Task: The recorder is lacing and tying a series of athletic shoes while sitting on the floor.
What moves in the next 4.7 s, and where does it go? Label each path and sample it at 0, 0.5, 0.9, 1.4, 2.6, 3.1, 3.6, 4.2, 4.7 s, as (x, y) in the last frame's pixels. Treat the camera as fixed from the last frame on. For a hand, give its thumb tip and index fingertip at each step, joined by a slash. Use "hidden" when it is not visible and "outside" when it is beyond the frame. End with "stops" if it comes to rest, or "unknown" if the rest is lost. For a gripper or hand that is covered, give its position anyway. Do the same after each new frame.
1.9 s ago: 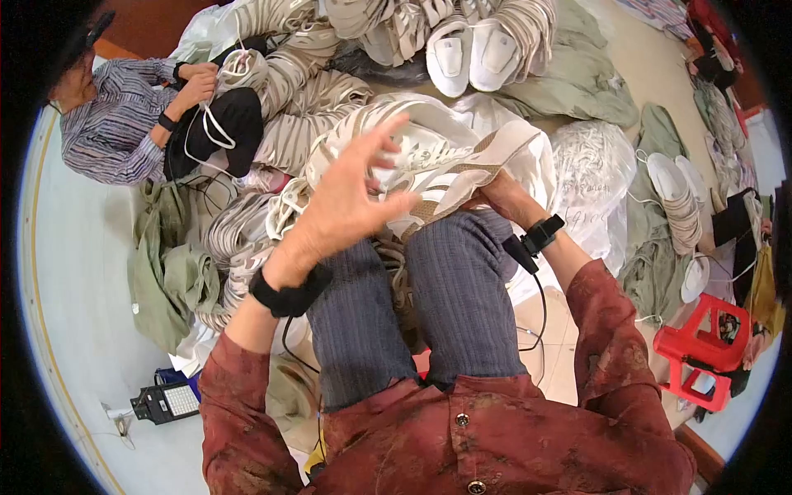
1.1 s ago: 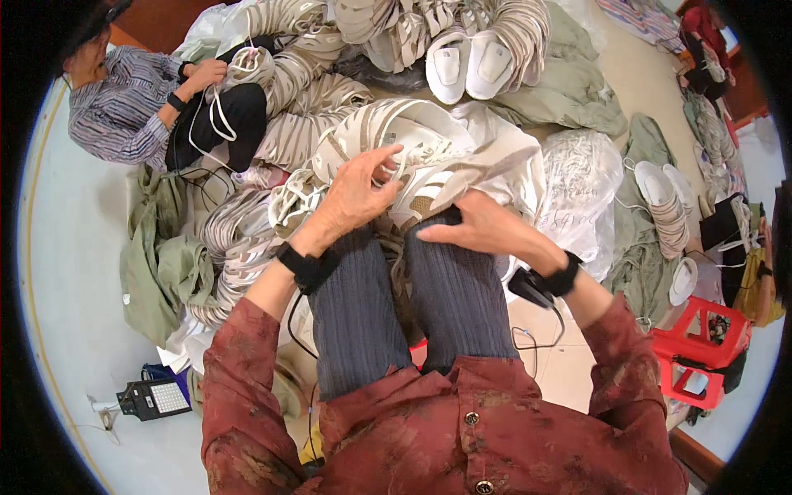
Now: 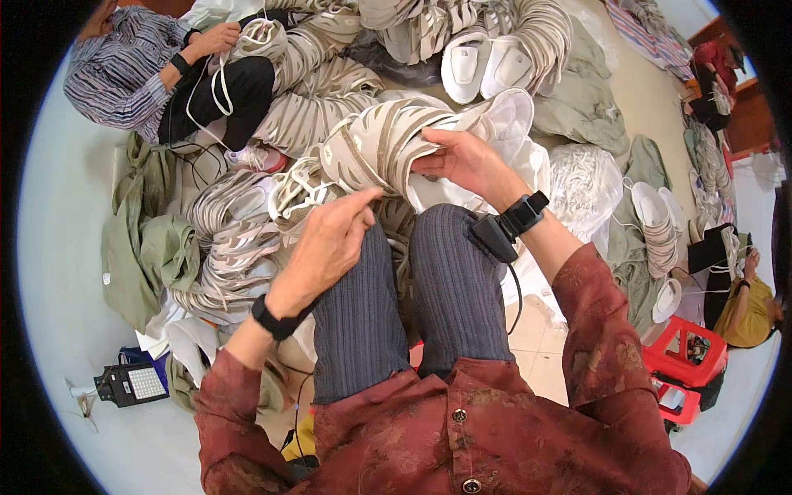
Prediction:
beige and white shoe upper: (485, 134) (481, 113) (478, 121) (472, 143) hidden hidden hidden hidden hidden
long stack of beige shoe uppers: (390, 146) (381, 142) (388, 146) (391, 151) (388, 169) (404, 157) stops
left hand: (357, 217)/(381, 192) (348, 254)/(369, 243) (340, 254)/(360, 242) (323, 252)/(341, 244) (346, 136)/(343, 151) (373, 76)/(383, 84) (390, 92)/(397, 98) (350, 171)/(351, 150) (288, 331)/(299, 322)
right hand: (426, 131)/(414, 139) (427, 108)/(413, 112) (443, 107)/(428, 127) (449, 213)/(447, 207) (431, 155)/(391, 136) (454, 165)/(416, 131) (453, 145)/(420, 115) (462, 153)/(432, 110) (388, 247)/(371, 227)

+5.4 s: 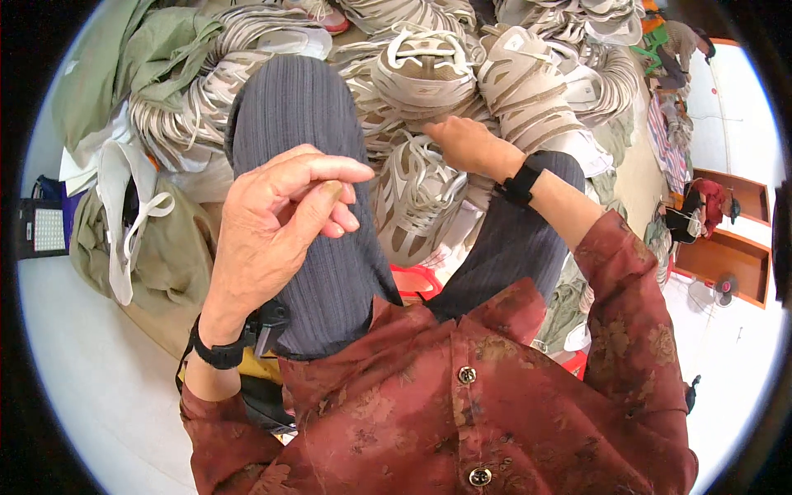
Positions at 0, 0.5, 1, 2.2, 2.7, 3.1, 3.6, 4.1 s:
stack of laced beige shoe uppers: (417, 198) (416, 202) (425, 208) (568, 257) (564, 262) (558, 260) (564, 256) (565, 240)
small stack of beige shoe uppers: hidden hidden hidden (433, 209) (430, 218) (447, 221) (442, 226) (446, 191)
left hand: (336, 183)/(364, 177) (340, 179)/(366, 172) (331, 180)/(360, 171) (429, 179)/(413, 184) (413, 181)/(405, 194) (447, 191)/(437, 203) (467, 178)/(462, 179) (461, 110)/(451, 126)
right hand: (448, 155)/(432, 138) (435, 158)/(419, 142) (451, 161)/(431, 147) (598, 222)/(601, 195) (604, 222)/(606, 200) (606, 210)/(607, 195) (617, 210)/(615, 184) (622, 190)/(623, 163)

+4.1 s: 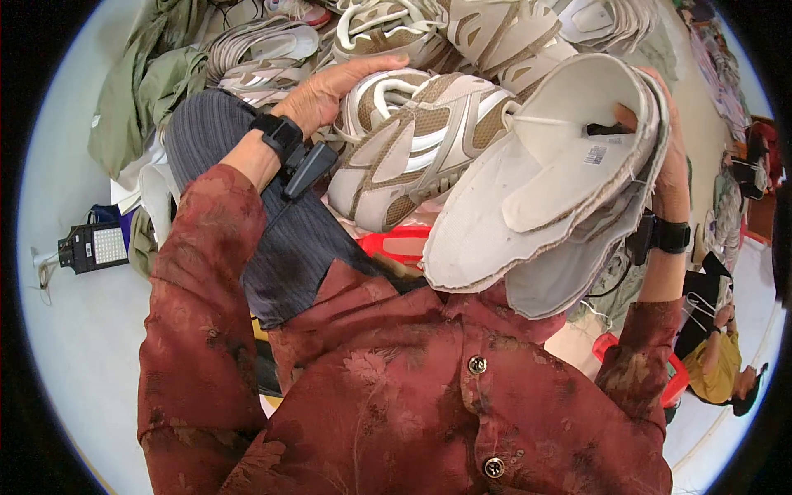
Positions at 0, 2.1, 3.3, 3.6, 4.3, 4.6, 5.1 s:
stack of laced beige shoe uppers: (557, 179) (578, 182) (534, 152) (515, 157) (487, 141) (464, 147) (453, 145)
small stack of beige shoe uppers: (415, 146) (427, 150) (414, 170) (414, 179) hidden hidden hidden
left hand: (404, 60)/(413, 80) (406, 68)/(418, 79) (395, 78)/(416, 79) (409, 92)/(445, 103) (402, 109)/(436, 125) (396, 131)/(427, 139) (359, 261)/(379, 227)
right hand: (632, 104)/(626, 70) (639, 91)/(622, 63) (564, 53)/(551, 22) (536, 51)/(531, 24) (539, 28)/(531, 15) (492, 21)/(471, 5) (475, 27)/(455, 8)

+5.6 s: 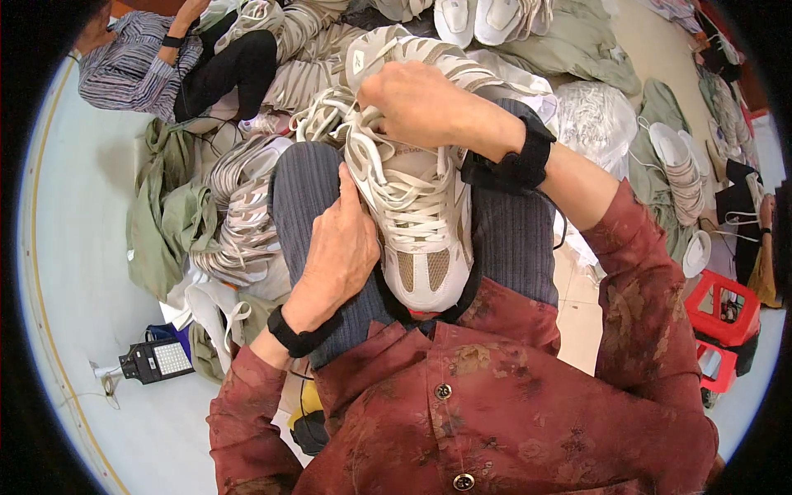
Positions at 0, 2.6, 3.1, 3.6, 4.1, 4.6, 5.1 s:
stack of laced beige shoe uppers: (415, 210) (384, 194) stops
white shoelace: (415, 198) (415, 198) (415, 198) (402, 178) (433, 182) (406, 173) (445, 178)
right hand: (385, 119)/(375, 106) (458, 134)/(448, 129) (437, 170)/(413, 151) (433, 173)/(441, 170) (489, 173)/(503, 182) (437, 156)/(437, 150) (542, 154)/(536, 159)

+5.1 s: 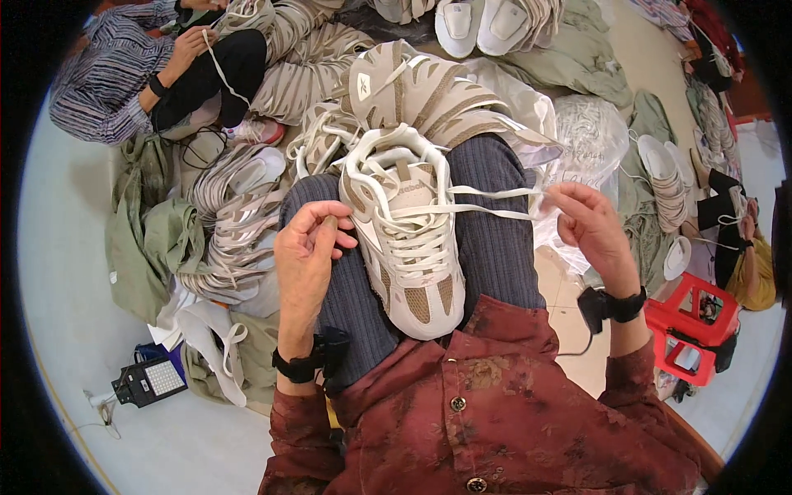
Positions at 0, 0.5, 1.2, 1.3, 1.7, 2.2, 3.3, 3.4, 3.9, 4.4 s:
white shoelace: (458, 208) (434, 212) (391, 205) (387, 205) (381, 274) (372, 294) (303, 160) (294, 138) (395, 204) (470, 228)
left hand: (333, 217)/(345, 211) (334, 213)/(346, 209) (337, 214)/(349, 209) (339, 214)/(350, 209) (337, 212)/(349, 208) (378, 241)/(390, 271) unknown
right hand: (559, 193)/(551, 196) (457, 197)/(466, 191) (403, 249)/(406, 223) (396, 238)/(409, 227) (410, 350)/(399, 337) (403, 446)/(402, 430) (453, 235)/(439, 213) (445, 226)/(435, 209) (449, 255)/(460, 249) (581, 253)/(590, 261)

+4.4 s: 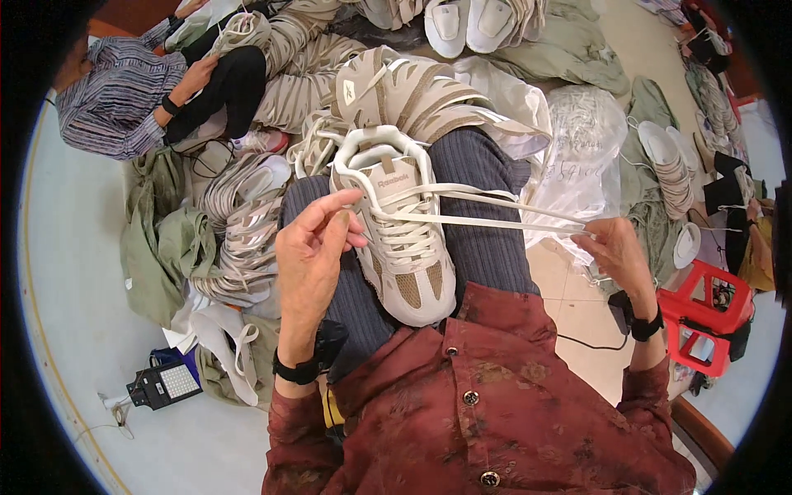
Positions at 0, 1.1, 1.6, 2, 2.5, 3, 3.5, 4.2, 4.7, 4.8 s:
white shoelace: (464, 219) (408, 201) (387, 215) (382, 243) (394, 315) (366, 343) (435, 203) (484, 185) (474, 191) (482, 193)
left hand: (346, 211)/(359, 194) (347, 216)/(361, 214) (349, 216)/(367, 215) (351, 216)/(366, 216) (376, 227)/(394, 246) (175, 351)/(214, 336) (352, 222)/(366, 197) (338, 236)/(347, 229) stops
right hand: (577, 239)/(588, 247) (463, 241)/(453, 217) (401, 220)/(407, 217) (409, 311)/(395, 293) (446, 486)/(405, 477) (458, 310)/(450, 300) (575, 151)/(573, 133) (393, 230)/(377, 215) (370, 278)/(376, 275) (355, 330)/(356, 323)

